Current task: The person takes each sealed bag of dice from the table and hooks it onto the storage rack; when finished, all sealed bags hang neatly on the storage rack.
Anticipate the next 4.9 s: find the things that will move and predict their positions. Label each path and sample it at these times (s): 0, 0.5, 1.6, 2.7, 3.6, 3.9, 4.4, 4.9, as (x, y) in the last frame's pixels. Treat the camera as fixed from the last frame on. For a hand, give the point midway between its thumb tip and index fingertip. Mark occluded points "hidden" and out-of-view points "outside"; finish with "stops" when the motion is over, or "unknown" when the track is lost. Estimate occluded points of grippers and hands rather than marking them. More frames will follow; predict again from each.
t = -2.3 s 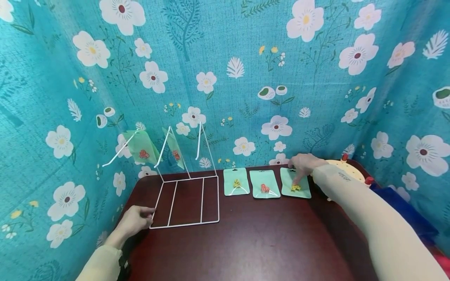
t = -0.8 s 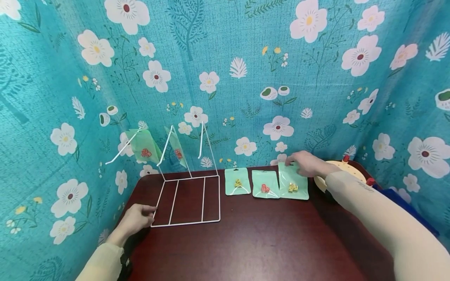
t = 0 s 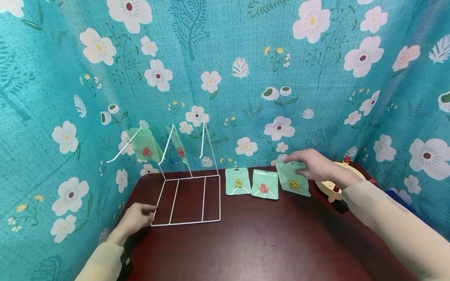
green bag of yellow dice: (293, 179) (284, 184) (206, 194) (167, 182) (172, 173) (175, 166) (175, 160) (177, 156)
right hand: (293, 167) (286, 170) (202, 183) (160, 172) (166, 161) (170, 153) (172, 146) (173, 143)

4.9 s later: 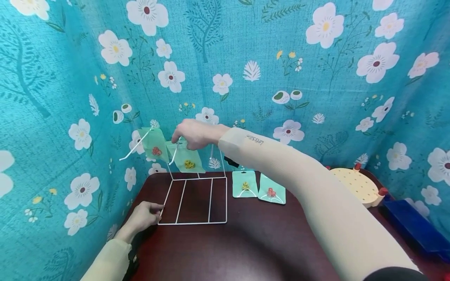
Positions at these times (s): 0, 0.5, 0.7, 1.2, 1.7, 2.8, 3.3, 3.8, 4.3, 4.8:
green bag of red dice: (272, 190) (272, 190) (272, 190) (272, 190) (272, 190) (276, 189) (278, 189) (282, 179) (285, 177) (280, 178)
right hand: (184, 144) (185, 140) (186, 140) (196, 138) (275, 172) (279, 185) (283, 182) (289, 174) (291, 172) (284, 174)

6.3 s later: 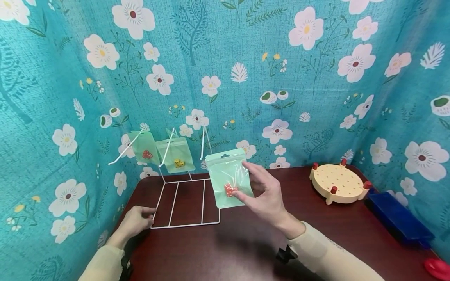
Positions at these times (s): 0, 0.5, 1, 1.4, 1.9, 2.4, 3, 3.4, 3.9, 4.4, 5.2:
green bag of red dice: (229, 179) (220, 184) (211, 184) (207, 183) (207, 179) (208, 171) (207, 157) (206, 151) (205, 146) (208, 142) (208, 142)
right hand: (241, 179) (232, 185) (223, 184) (218, 182) (217, 178) (218, 169) (217, 155) (217, 148) (215, 144) (226, 150) (244, 180)

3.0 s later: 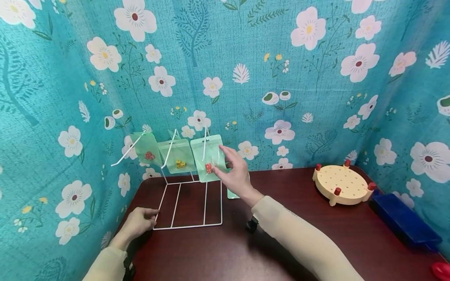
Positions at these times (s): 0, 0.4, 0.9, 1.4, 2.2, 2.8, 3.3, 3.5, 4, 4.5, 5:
green bag of red dice: (209, 158) (207, 152) (206, 147) (207, 143) stops
green bag of yellow dice: (233, 193) (233, 193) (233, 193) (233, 193) (239, 185) (237, 187) (239, 191) (240, 192) (240, 192) (242, 187) (244, 183)
right hand: (219, 157) (219, 150) (217, 145) (228, 151) (246, 181) (245, 186) (247, 189) (247, 189) (249, 190) (252, 185) (255, 182)

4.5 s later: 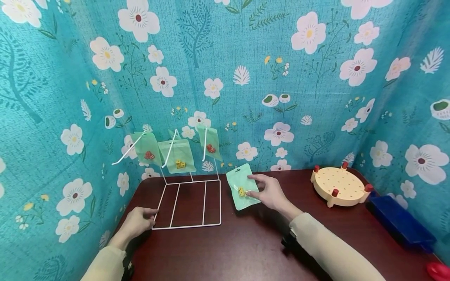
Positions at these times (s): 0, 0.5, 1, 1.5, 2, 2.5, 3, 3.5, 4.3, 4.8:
green bag of yellow dice: (243, 187) (246, 182) (245, 182) (238, 185) (229, 189) (216, 188) (209, 184) (210, 177) (209, 162) (208, 154)
right hand: (251, 186) (255, 183) (257, 184) (252, 188) (243, 193) (231, 193) (222, 188) (222, 181) (217, 165) (216, 156)

